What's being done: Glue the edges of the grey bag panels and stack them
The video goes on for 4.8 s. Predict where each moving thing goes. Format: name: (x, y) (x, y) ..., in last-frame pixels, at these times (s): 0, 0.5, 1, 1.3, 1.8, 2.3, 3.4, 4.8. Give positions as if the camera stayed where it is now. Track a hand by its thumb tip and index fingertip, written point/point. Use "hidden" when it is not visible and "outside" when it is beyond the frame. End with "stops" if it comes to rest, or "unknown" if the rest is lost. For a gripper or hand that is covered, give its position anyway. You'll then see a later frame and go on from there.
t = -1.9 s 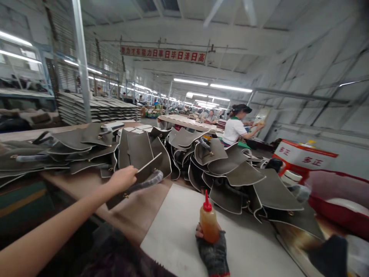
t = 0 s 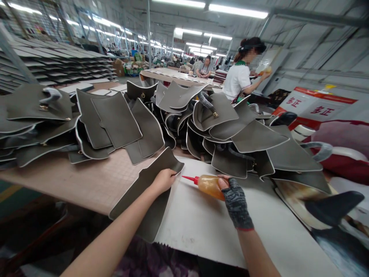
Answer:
grey bag panel with wrapped handle: (148, 194) (147, 192) (148, 192) (148, 192) (148, 191) (148, 192) (149, 192) (167, 189)
amber glue bottle with red nozzle: (211, 185) (205, 179) (206, 180) (205, 185) (205, 186) (202, 200) (221, 199) (220, 197)
left hand: (176, 176)/(178, 175) (177, 177)/(178, 175) (177, 177)/(179, 175) (178, 177)/(179, 176) (178, 177)/(179, 176) (178, 177)/(179, 175) (175, 182)/(178, 183) (178, 188)/(184, 180)
right hand: (222, 180)/(220, 177) (214, 175)/(214, 171) (215, 174)/(214, 172) (216, 177)/(214, 176) (215, 178)/(214, 177) (212, 191)/(210, 190) (229, 194)/(221, 193) (228, 194)/(220, 190)

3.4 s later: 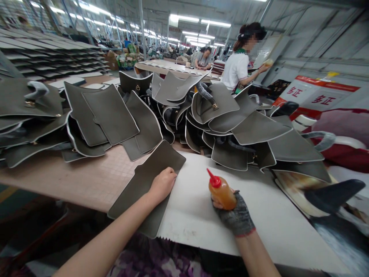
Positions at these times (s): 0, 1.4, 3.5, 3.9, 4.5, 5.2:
grey bag panel with wrapped handle: (147, 189) (160, 186) (279, 105) (303, 132) stops
grey bag panel with wrapped handle: (111, 115) (111, 115) (111, 115) (111, 115) (96, 113) (154, 179)
left hand: (175, 177)/(178, 178) (177, 184)/(184, 175) (274, 97)/(272, 80) (138, 134)/(134, 123) (105, 122)/(107, 121) (178, 179)/(172, 176)

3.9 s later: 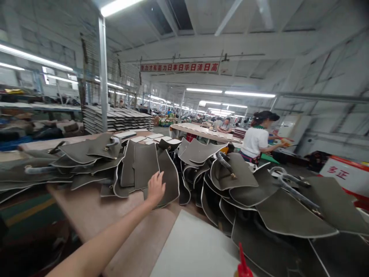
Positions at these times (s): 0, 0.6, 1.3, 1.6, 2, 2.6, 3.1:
grey bag panel with wrapped handle: (146, 163) (143, 161) (164, 240) (162, 240) stops
amber glue bottle with red nozzle: hidden outside outside outside outside outside (227, 257)
left hand: (164, 183)/(164, 173) (146, 170)/(147, 169) (190, 253)/(184, 246) (187, 245)/(184, 244) (187, 244)/(185, 243) (186, 242)/(184, 242) (181, 240)/(185, 243)

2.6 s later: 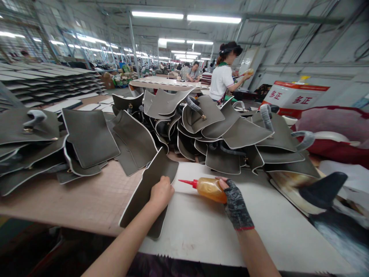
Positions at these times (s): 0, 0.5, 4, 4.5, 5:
grey bag panel with wrapped handle: (149, 191) (148, 190) hidden hidden (242, 115)
grey bag panel with wrapped handle: hidden hidden (8, 181) outside (111, 181)
amber glue bottle with red nozzle: (210, 189) (202, 180) hidden hidden (212, 190)
left hand: (169, 185)/(168, 185) (165, 185)/(169, 186) (32, 169)/(36, 155) outside (80, 140)/(82, 140)
right hand: (222, 181)/(218, 179) (211, 172)/(210, 171) unknown

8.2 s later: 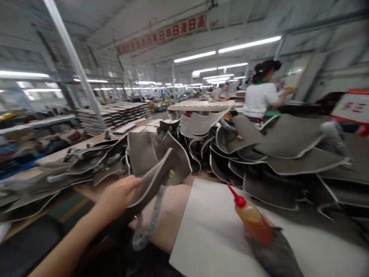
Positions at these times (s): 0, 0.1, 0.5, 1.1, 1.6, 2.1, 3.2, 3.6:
grey bag panel with wrapped handle: (145, 189) (138, 167) (180, 209) (181, 214) stops
amber glue bottle with red nozzle: hidden (253, 220) (254, 218) (271, 227) (249, 217) (250, 214) (244, 247) (241, 261)
left hand: (141, 188)/(146, 188) (133, 176)/(138, 171) (196, 222)/(200, 216) (202, 212)/(203, 216) (201, 211)/(203, 216) (203, 212)/(203, 215) (205, 213)/(205, 216) (206, 215)/(205, 217)

